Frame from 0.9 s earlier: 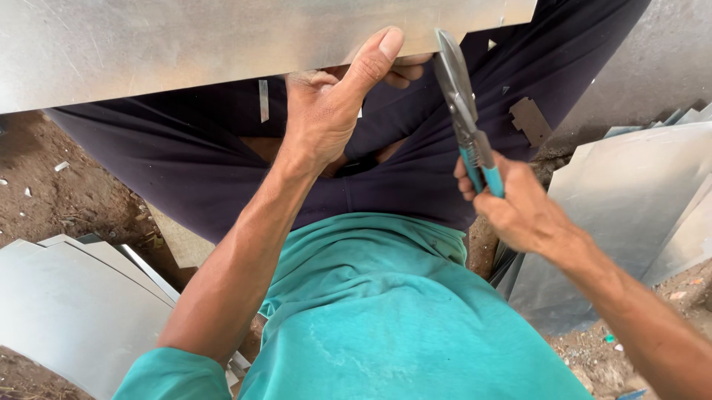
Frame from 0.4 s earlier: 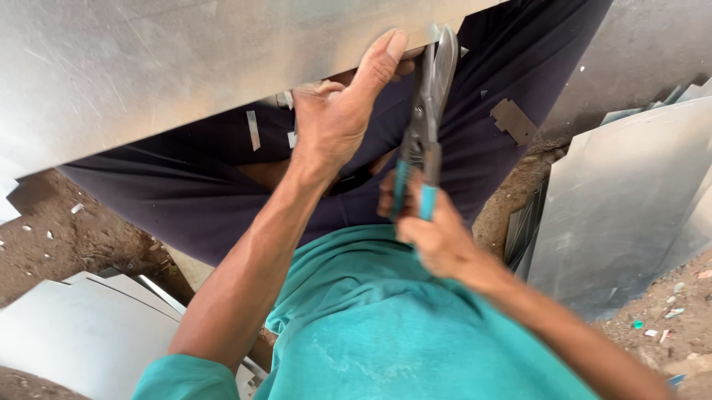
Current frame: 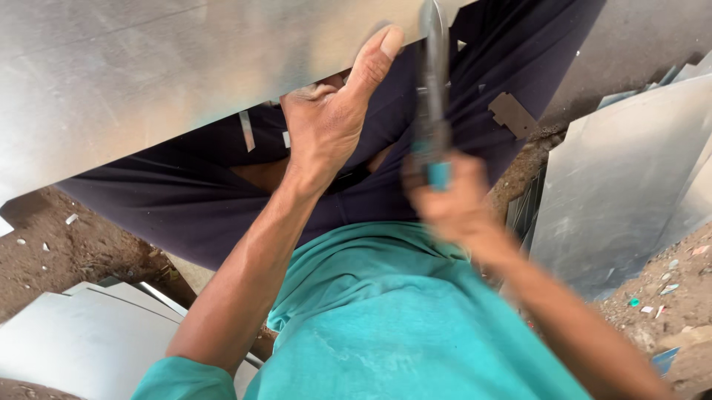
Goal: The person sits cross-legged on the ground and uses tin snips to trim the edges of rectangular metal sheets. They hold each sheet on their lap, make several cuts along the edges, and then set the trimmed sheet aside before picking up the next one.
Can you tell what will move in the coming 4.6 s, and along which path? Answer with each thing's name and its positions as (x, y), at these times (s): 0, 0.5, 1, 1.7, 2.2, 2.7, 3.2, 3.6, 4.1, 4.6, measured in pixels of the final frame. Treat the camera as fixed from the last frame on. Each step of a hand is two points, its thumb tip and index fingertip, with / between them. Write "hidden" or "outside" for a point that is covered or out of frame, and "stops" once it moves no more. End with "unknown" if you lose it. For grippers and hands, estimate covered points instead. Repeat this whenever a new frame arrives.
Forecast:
tin snips with teal handles: (434, 122) (474, 112) (422, 132) (482, 158) (494, 169) (493, 168) (498, 165) (499, 160) (537, 179) (441, 163)
large notched metal sheet: (189, 67) (203, 65) (187, 71) (219, 47) (224, 65) (201, 55) (131, 43) (185, 27) (213, 32) (200, 89)
left hand: (384, 58)/(381, 44) (371, 65)/(386, 54) (396, 50)/(397, 33) (467, 39)/(454, 36) (438, 77)/(433, 76) (442, 65)/(450, 61) (524, 45)/(501, 55) (496, 54)/(480, 48) (438, 139)/(412, 71) (317, 111)/(325, 92)
right hand: (408, 177)/(406, 171) (510, 178)/(489, 163) (403, 227)/(382, 183) (488, 216)/(486, 205) (489, 228)/(482, 223) (491, 227)/(481, 220) (500, 229)/(490, 218) (501, 220)/(489, 213) (512, 231)/(504, 221) (485, 236)/(444, 200)

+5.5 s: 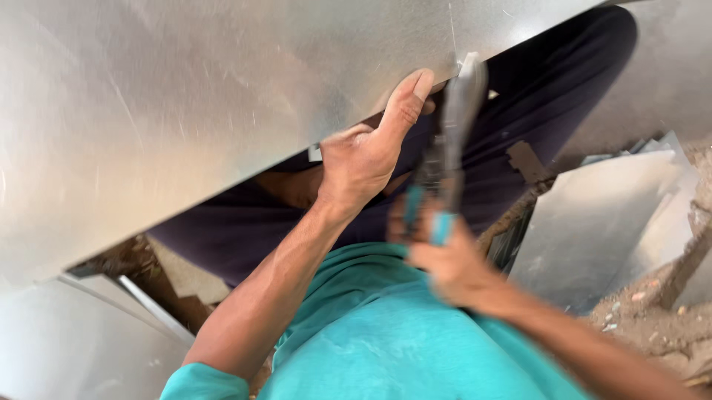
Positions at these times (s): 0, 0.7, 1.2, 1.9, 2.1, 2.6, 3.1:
tin snips with teal handles: (444, 164) (499, 139) (496, 151) (380, 192) (384, 156) (401, 123) (378, 151)
large notched metal sheet: (222, 89) (230, 109) (256, 90) (166, 132) (173, 122) (191, 135) (166, 135)
left hand: (421, 101)/(424, 77) (437, 74)/(433, 57) (370, 186)/(330, 103) (232, 148)/(224, 130) (233, 157)/(238, 135) (244, 148)/(252, 129) (306, 130)/(313, 112)
right hand: (409, 255)/(391, 212) (509, 183)/(522, 172) (481, 217)/(474, 215) (419, 242)/(398, 224) (423, 217)/(391, 195) (438, 158)/(432, 153) (377, 229)/(359, 197)

